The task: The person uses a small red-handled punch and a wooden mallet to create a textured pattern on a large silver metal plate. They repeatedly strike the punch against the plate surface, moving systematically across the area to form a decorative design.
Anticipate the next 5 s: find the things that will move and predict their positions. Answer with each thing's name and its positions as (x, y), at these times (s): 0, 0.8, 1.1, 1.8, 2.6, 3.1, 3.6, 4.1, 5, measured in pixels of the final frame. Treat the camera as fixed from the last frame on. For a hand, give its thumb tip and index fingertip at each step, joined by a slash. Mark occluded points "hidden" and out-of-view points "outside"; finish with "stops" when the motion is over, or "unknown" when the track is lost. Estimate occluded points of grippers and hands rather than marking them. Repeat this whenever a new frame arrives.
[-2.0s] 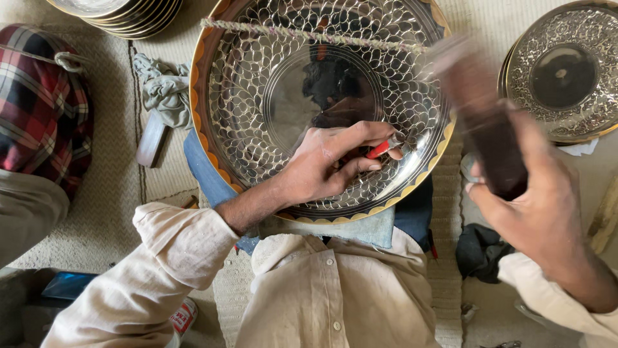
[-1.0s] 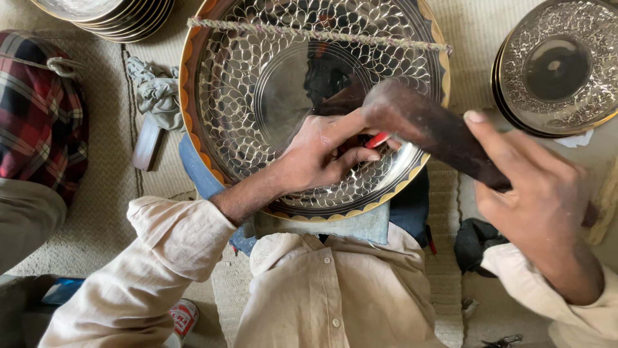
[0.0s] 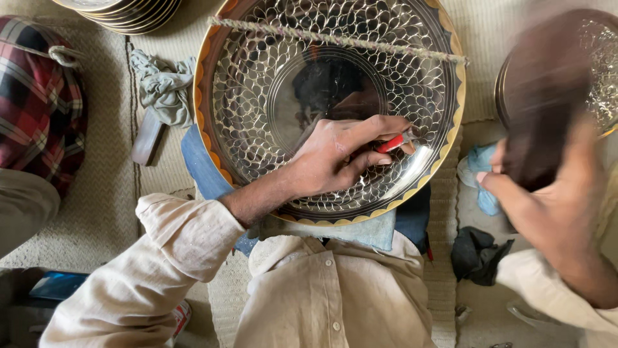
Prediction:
small red-handled punch: (393, 143) (373, 118) (364, 113) (378, 117) (380, 118) (379, 119) (382, 119) (382, 122) (383, 124)
dark wooden mallet: (541, 111) (527, 171) (498, 149) (492, 58) (502, 45) (449, 99) (505, 52) (464, 100) (454, 111)
large patterned silver plate: (328, 99) (330, 98) (327, 95) (319, 88) stops
left hand: (383, 157)/(405, 124) (379, 140)/(372, 101) (379, 130)/(360, 90) (378, 133)/(375, 97) (381, 133)/(376, 94) (383, 135)/(382, 104) (381, 138)/(377, 98) (383, 137)/(384, 97) (382, 142)/(387, 103)
right hand: (485, 171)/(533, 110) (444, 186)/(487, 170) (437, 189)/(469, 171) (519, 124)/(542, 81) (499, 141)/(493, 50) (507, 141)/(504, 53) (499, 141)/(498, 52) (503, 148)/(493, 66) (503, 148)/(524, 58)

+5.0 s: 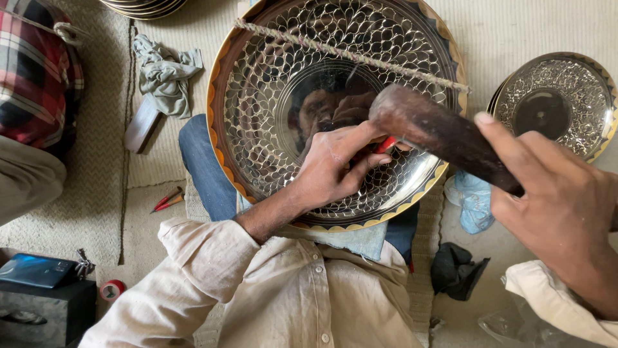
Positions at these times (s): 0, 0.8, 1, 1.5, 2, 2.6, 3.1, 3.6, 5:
dark wooden mallet: (452, 140) (489, 104) (491, 107) (445, 128) (438, 129) (483, 99) (440, 132) (475, 112) (488, 119)
right hand: (491, 178)/(520, 104) (479, 170)/(505, 98) (479, 174)/(498, 98) (486, 169)/(512, 89) (485, 162)/(497, 93) (469, 164)/(491, 87) (477, 173)/(478, 105) (484, 172)/(498, 99) (475, 180)/(500, 103)

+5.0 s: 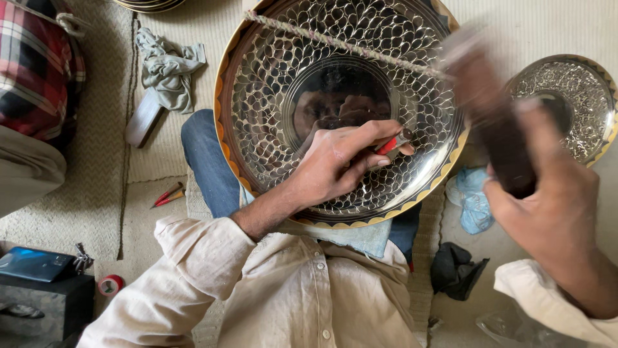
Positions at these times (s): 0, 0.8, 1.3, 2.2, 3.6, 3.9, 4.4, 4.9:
small red-handled punch: (390, 145) (382, 162) (392, 178) (390, 179) (402, 176) (400, 178) (399, 176) (386, 165)
dark wooden mallet: (492, 118) (487, 188) (522, 179) (442, 175) (502, 150) (458, 173) (480, 165) (474, 170)
left hand: (385, 160)/(396, 126) (385, 182)/(388, 142) (388, 199)/(405, 157) (388, 196)/(400, 158) (394, 192)/(411, 153) (394, 191)/(408, 153) (392, 191)/(409, 152) (390, 179)/(394, 142)
right hand: (478, 178)/(505, 102) (425, 219)/(450, 206) (464, 233)/(510, 201) (476, 223)/(470, 161) (487, 209)/(510, 145) (487, 220)/(488, 159) (492, 217)/(512, 146) (474, 223)/(505, 159)

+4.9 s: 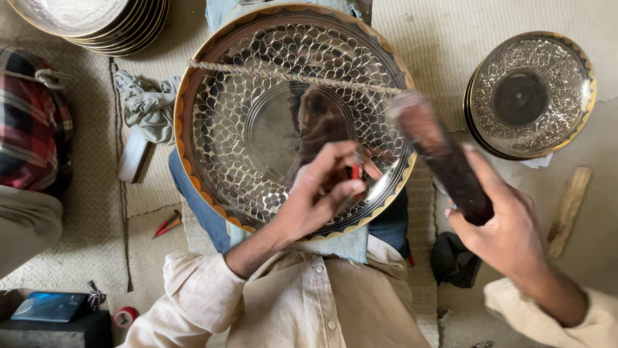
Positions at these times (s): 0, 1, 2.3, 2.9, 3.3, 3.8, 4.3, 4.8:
small red-handled punch: (356, 171) (273, 189) (269, 161) (311, 191) (313, 194) stops
dark wooden mallet: (446, 162) (484, 81) (477, 114) (462, 192) (440, 195) (380, 205) (392, 191) (405, 185)
large patterned silver plate: (296, 125) (299, 133) (294, 135) (307, 135) stops
left hand: (362, 184)/(360, 148) (277, 191)/(271, 181) (274, 172)/(266, 149) (310, 214)/(314, 172) (307, 212)/(318, 173) (302, 210)/(319, 175) (301, 213)/(316, 175) (302, 210)/(324, 174)
right hand: (455, 214)/(472, 149) (424, 138)/(456, 120) (408, 184)/(430, 173) (423, 234)/(439, 216) (433, 247)/(459, 191) (392, 246)/(399, 187) (391, 235)/(405, 180) (396, 231)/(410, 171)

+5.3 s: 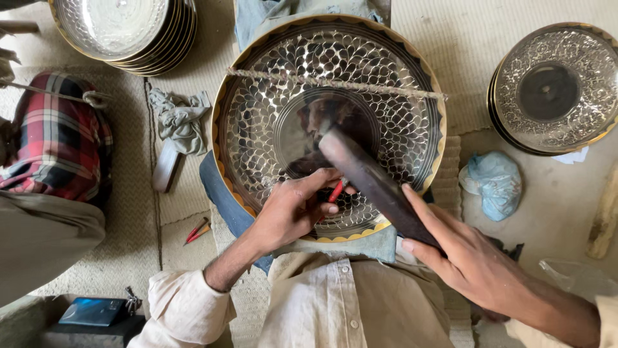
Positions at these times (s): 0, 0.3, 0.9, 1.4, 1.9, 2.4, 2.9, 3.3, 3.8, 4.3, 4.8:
dark wooden mallet: (391, 198) (410, 193) (403, 214) (405, 211) (433, 187) (407, 196) (450, 182) (467, 176) (405, 197) (429, 190) (450, 180)
left hand: (325, 208)/(344, 170) (323, 207)/(345, 169) (324, 208)/(345, 171) (327, 206)/(340, 172) (323, 204)/(340, 167) (319, 206)/(342, 169) (335, 206)/(340, 176) (334, 204)/(349, 170) (338, 204)/(351, 170) (337, 207)/(350, 172) (344, 205)/(356, 172)
right hand: (417, 233)/(428, 176) (418, 238)/(424, 181) (414, 243)/(421, 184) (422, 251)/(429, 197) (422, 233)/(433, 173) (426, 232)/(435, 170) (427, 251)/(450, 182) (441, 241)/(491, 171) (434, 245)/(428, 179) (431, 244)/(444, 175) (431, 244)/(446, 175)

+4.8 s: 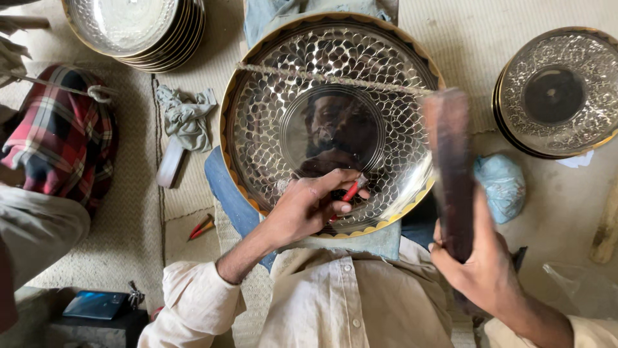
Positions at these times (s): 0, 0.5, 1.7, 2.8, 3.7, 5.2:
dark wooden mallet: (454, 184) (413, 206) (468, 186) (444, 175) (438, 177) (422, 191)
right hand: (434, 247)/(450, 178) (435, 250)/(452, 184) (448, 230)/(488, 181) (456, 227)/(459, 154) (454, 231)/(457, 156) (440, 239)/(448, 175)

